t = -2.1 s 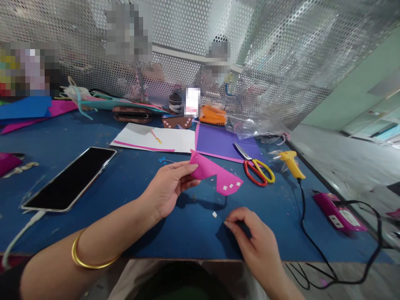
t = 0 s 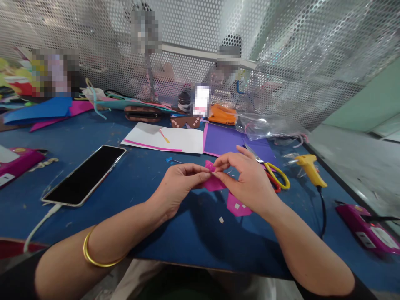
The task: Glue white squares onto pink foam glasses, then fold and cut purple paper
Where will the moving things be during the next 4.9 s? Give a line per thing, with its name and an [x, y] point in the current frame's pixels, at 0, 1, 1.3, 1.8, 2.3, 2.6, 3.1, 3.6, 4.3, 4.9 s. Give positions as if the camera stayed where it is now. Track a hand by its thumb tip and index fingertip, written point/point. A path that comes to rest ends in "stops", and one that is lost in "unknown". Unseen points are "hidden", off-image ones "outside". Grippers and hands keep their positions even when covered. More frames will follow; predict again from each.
left hand: [215, 174]/[212, 173] [214, 171]/[212, 174] [215, 172]/[212, 174] [214, 176]/[209, 161] stops

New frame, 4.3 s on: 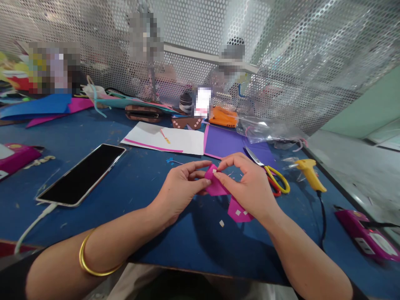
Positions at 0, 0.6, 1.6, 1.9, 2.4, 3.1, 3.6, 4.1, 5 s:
small white square: [214, 172] [214, 171] [217, 174] [217, 174] [216, 174] [216, 173] [216, 173] [216, 174] [210, 165]
left hand: [216, 181]/[214, 164] [216, 182]/[214, 164] [218, 185]/[216, 166] [217, 183]/[215, 165] [217, 183]/[215, 165] [220, 176]/[214, 166] [220, 176]/[215, 165] [222, 178]/[216, 166] [213, 169]/[208, 160]
right hand: [219, 171]/[219, 172] [218, 170]/[221, 173] [220, 172]/[221, 170] [220, 171]/[222, 169] [219, 174]/[219, 170] [217, 174]/[219, 171] [217, 174]/[219, 171] [218, 175]/[219, 171] [250, 145]/[247, 151]

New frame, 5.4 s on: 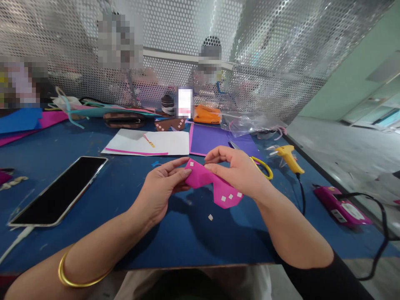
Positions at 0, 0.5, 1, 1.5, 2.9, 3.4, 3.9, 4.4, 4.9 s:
pink foam glasses: [214, 178] [214, 177] [211, 175] [206, 173] [208, 176] [209, 177] [206, 163] [207, 163] [210, 168]
yellow hot glue gun: [288, 157] [288, 157] [288, 157] [288, 157] [288, 157] [288, 157] [288, 157] [287, 153] [312, 142]
small white square: [191, 164] [195, 163] [193, 164] [192, 163] [197, 166] [197, 166] [182, 154] [182, 154] [186, 159]
left hand: [193, 168]/[190, 159] [197, 169]/[196, 169] [197, 172]/[198, 174] [195, 170]/[196, 172] [198, 175]/[201, 173] [199, 174]/[202, 172] [184, 164]/[185, 163] [184, 162]/[184, 162] [188, 165]/[189, 166]
right hand: [207, 165]/[206, 162] [209, 166]/[206, 163] [206, 166]/[203, 162] [204, 165]/[194, 164] [203, 163]/[198, 166] [202, 163]/[200, 163] [263, 153]/[261, 150] [282, 159]/[287, 160] [290, 152]/[287, 151]

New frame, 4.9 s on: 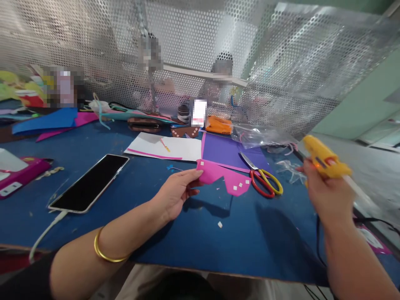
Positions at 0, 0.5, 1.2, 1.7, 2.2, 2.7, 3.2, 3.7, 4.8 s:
yellow hot glue gun: [325, 160] [236, 205] [233, 203] [235, 204] [235, 204] [236, 204] [236, 205] [236, 205] [238, 209]
left hand: [204, 170]/[204, 171] [209, 176]/[209, 174] stops
right hand: [302, 167]/[300, 166] [228, 210]/[228, 203] [225, 210]/[227, 205] [225, 210]/[227, 205] [226, 210]/[228, 206] [225, 211]/[228, 206] [225, 209]/[229, 206] [225, 209]/[229, 208] [228, 210]/[231, 205]

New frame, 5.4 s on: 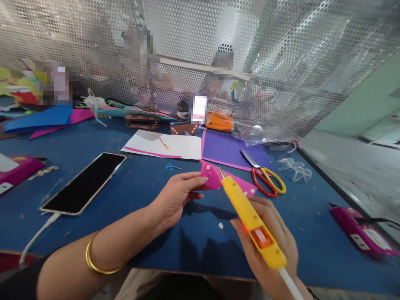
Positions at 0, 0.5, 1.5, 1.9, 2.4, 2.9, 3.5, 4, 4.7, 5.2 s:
pink foam glasses: [229, 178] [225, 178] [221, 171] [221, 171] [223, 173] [224, 175] [224, 177] stops
yellow hot glue gun: [251, 219] [342, 174] [300, 170] stops
small white square: [208, 167] [204, 164] [199, 159] [199, 159] [201, 161] [203, 162] [205, 164] stops
small white square: [221, 226] [221, 226] [221, 226] [222, 226] [225, 224] [229, 221] [226, 218] [229, 218] [226, 221] [230, 217]
left hand: [211, 178]/[211, 177] [207, 175]/[207, 173] [201, 169]/[201, 168] [202, 169]/[202, 168] [204, 171]/[204, 170] [205, 172]/[205, 171] [207, 175]/[207, 173] stops
right hand: [235, 216]/[238, 208] [305, 169]/[298, 171] [308, 169]/[310, 169] [224, 224]/[224, 226] [224, 222]/[224, 226] [232, 219]/[228, 219] [233, 218]/[226, 215] [237, 222]/[230, 214] [235, 222]/[227, 216] [237, 220]/[229, 214]

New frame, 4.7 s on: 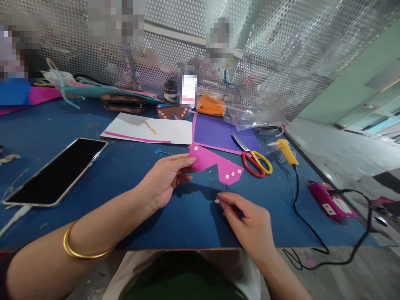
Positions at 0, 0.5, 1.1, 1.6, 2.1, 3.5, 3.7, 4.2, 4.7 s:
pink foam glasses: [216, 162] [216, 162] [217, 162] [216, 162] [212, 160] [204, 149] [204, 149] [205, 153] [208, 161]
small white square: [196, 148] [196, 149] [197, 149] [196, 148] [196, 149] [184, 138] [183, 138] [192, 142] [195, 148]
small white square: [217, 201] [220, 198] [225, 196] [238, 199] [205, 155] hidden hidden hidden [200, 154]
left hand: [199, 159]/[197, 157] [198, 159]/[198, 157] [198, 158]/[199, 157] [199, 159]/[197, 157] [199, 158]/[200, 158] [190, 148]/[187, 149] [191, 148]/[187, 149] [195, 152]/[196, 153] [197, 157]/[188, 151]
right hand: [225, 201]/[217, 197] [226, 200]/[219, 195] [231, 197]/[227, 193] [243, 199]/[235, 199] [212, 152]/[209, 148] [204, 185]/[202, 186] [204, 187]/[202, 190] [205, 148]/[206, 152] [201, 152]/[205, 156]

